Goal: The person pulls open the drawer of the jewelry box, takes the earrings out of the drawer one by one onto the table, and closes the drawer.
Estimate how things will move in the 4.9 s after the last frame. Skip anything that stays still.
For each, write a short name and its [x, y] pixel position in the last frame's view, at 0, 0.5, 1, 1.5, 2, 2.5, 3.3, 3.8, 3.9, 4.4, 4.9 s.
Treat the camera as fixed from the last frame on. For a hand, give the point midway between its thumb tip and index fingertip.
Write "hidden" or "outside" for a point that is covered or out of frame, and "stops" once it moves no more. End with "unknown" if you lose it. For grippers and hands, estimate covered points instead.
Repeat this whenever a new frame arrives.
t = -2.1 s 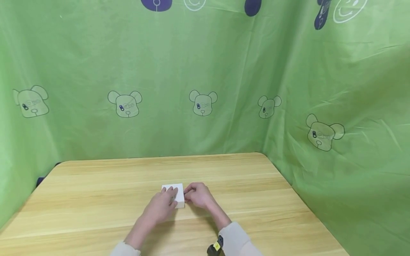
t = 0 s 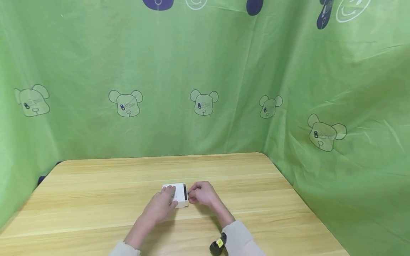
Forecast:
right hand: [199, 193] [201, 192] [204, 192] [206, 192] [206, 193] [207, 192] [207, 189] [201, 186] [199, 188] [199, 194] [200, 196]

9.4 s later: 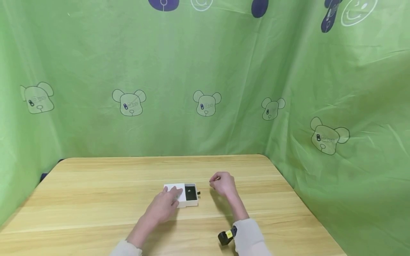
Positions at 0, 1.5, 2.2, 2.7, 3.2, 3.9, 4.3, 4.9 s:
small shiny earring: [210, 185] [220, 192] [220, 193] [220, 193] hidden hidden hidden hidden
right hand: [221, 182] [232, 189] [230, 187] [220, 181] [213, 182] [206, 185] [203, 187] [200, 187]

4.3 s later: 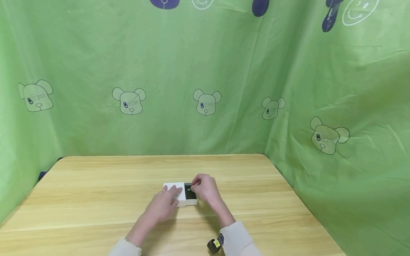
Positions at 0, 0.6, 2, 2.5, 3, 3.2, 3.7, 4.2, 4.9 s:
right hand: [202, 186] [200, 187] [198, 191] [198, 191] [199, 192] stops

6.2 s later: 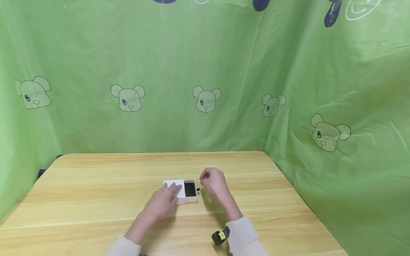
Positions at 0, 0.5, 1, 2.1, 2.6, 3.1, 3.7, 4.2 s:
small shiny earring: [201, 181] [206, 179] [211, 178] [213, 184] [212, 186] [214, 189] stops
right hand: [212, 180] [217, 178] [222, 178] [224, 183] [224, 184] stops

